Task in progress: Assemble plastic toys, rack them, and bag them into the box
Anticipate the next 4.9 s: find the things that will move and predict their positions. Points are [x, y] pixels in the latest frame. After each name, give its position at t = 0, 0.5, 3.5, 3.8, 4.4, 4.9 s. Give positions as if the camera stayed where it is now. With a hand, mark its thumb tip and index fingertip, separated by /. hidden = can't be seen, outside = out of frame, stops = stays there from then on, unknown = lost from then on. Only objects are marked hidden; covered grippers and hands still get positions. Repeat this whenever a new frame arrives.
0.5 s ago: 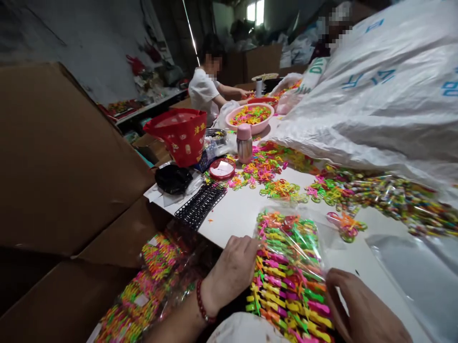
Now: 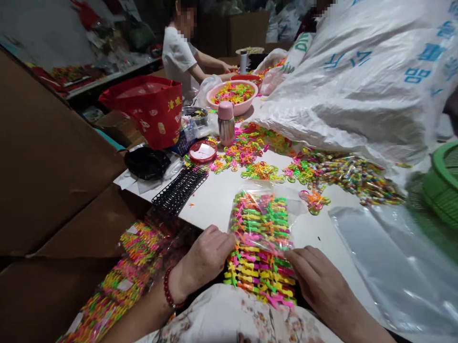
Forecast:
left hand: [228, 245]/[237, 245] [235, 213]/[241, 211] unknown
right hand: [298, 266]/[280, 256] [281, 248]/[272, 236] unknown

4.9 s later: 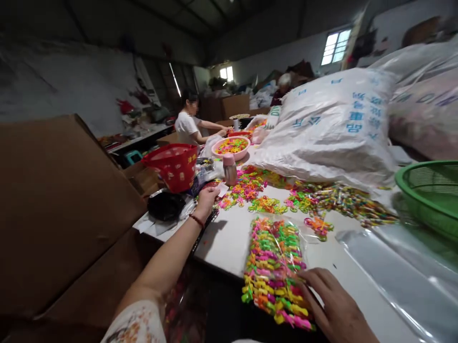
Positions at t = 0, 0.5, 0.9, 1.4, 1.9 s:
small white paper label: [223, 190] [290, 284] [282, 279] [273, 273] [269, 270]
left hand: [221, 185]/[220, 191] [283, 278]/[278, 289] [265, 252]/[264, 253] [252, 249]/[246, 253] [242, 268]/[243, 271]
right hand: [303, 285]/[296, 277] [300, 258]/[300, 269] [294, 273]/[295, 283] [311, 293]/[310, 298] [308, 292]/[300, 277]

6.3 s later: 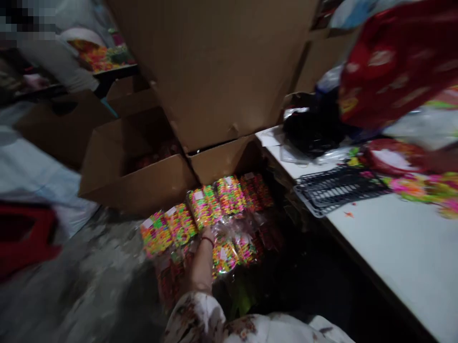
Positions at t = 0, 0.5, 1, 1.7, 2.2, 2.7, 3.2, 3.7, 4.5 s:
pile of colorful toy bicycles: [433, 188] [433, 188] [433, 188] hidden hidden outside outside outside outside

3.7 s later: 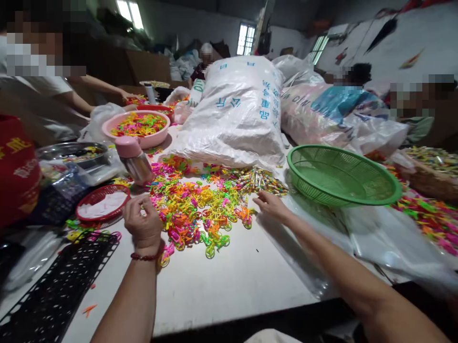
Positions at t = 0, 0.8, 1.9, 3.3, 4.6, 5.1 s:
pile of colorful toy bicycles: [193, 207] [177, 200] [177, 205] stops
bunch of small toy figures: hidden [252, 208] [249, 262] [266, 271] [249, 273] [250, 276]
orange and green toy bicycle: hidden hidden hidden [216, 231] [233, 257] [238, 259]
orange and pink toy bicycle: hidden hidden hidden [219, 242] [230, 273] [233, 276]
left hand: [147, 201]/[150, 200] [206, 225]/[210, 217] [251, 277]/[244, 273] [217, 218]/[211, 225] [238, 280]/[229, 268] [234, 280]/[229, 268]
right hand: [254, 199]/[256, 200] [247, 205]/[243, 202] [246, 272]/[240, 264] [251, 273]/[249, 273] [239, 278]/[238, 273] [241, 280]/[240, 274]

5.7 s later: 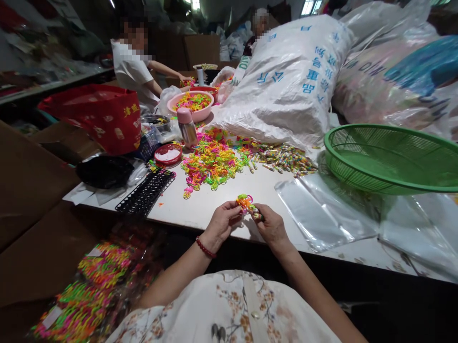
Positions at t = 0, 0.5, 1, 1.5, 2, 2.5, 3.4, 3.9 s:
orange and green toy bicycle: [245, 201] [243, 205] [251, 208] [251, 212] stops
orange and pink toy bicycle: [243, 208] [250, 204] [251, 204] [256, 207] hidden hidden hidden hidden
left hand: [244, 208]/[241, 205] [241, 207]/[240, 204] [245, 212]/[247, 208] [247, 214]/[251, 212] [248, 216]/[251, 217] [245, 216]/[249, 219] [245, 218]/[247, 221] [244, 211]/[244, 216]
right hand: [255, 213]/[250, 207] [250, 221]/[247, 212] [252, 216]/[250, 214] [251, 218]/[251, 217] [253, 213]/[253, 216] [251, 211]/[252, 213] stops

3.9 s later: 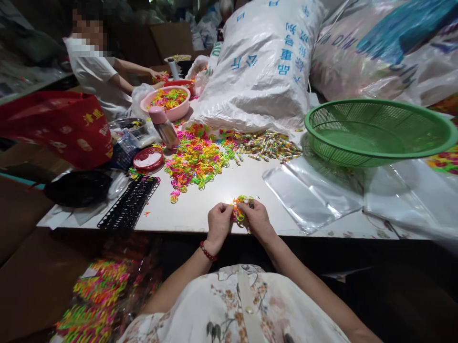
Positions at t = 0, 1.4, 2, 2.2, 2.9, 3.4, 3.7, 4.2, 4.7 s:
bunch of small toy figures: [250, 202] [250, 207] [253, 205] [263, 197] [230, 221] [243, 207] [243, 209] [243, 214] [255, 206]
orange and green toy bicycle: [240, 210] [237, 203] [243, 201] [254, 194] [259, 189] stops
orange and pink toy bicycle: hidden [229, 206] [221, 199] [220, 199] [225, 212] [221, 210] [224, 211] [228, 213] [231, 201]
left hand: [234, 206]/[235, 211] [233, 211]/[237, 207] [228, 204]/[220, 196] [226, 206]/[220, 199] [227, 202]/[229, 209] [223, 201]/[225, 207] [226, 203]/[227, 209] [228, 205]/[227, 213] [221, 192]/[222, 195]
right hand: [238, 203]/[240, 205] [239, 209]/[239, 209] [254, 210]/[247, 201] [263, 200]/[259, 192] [236, 222]/[223, 206] [234, 209]/[232, 215] [233, 211]/[236, 220] [234, 216]/[242, 227] [253, 207]/[253, 205]

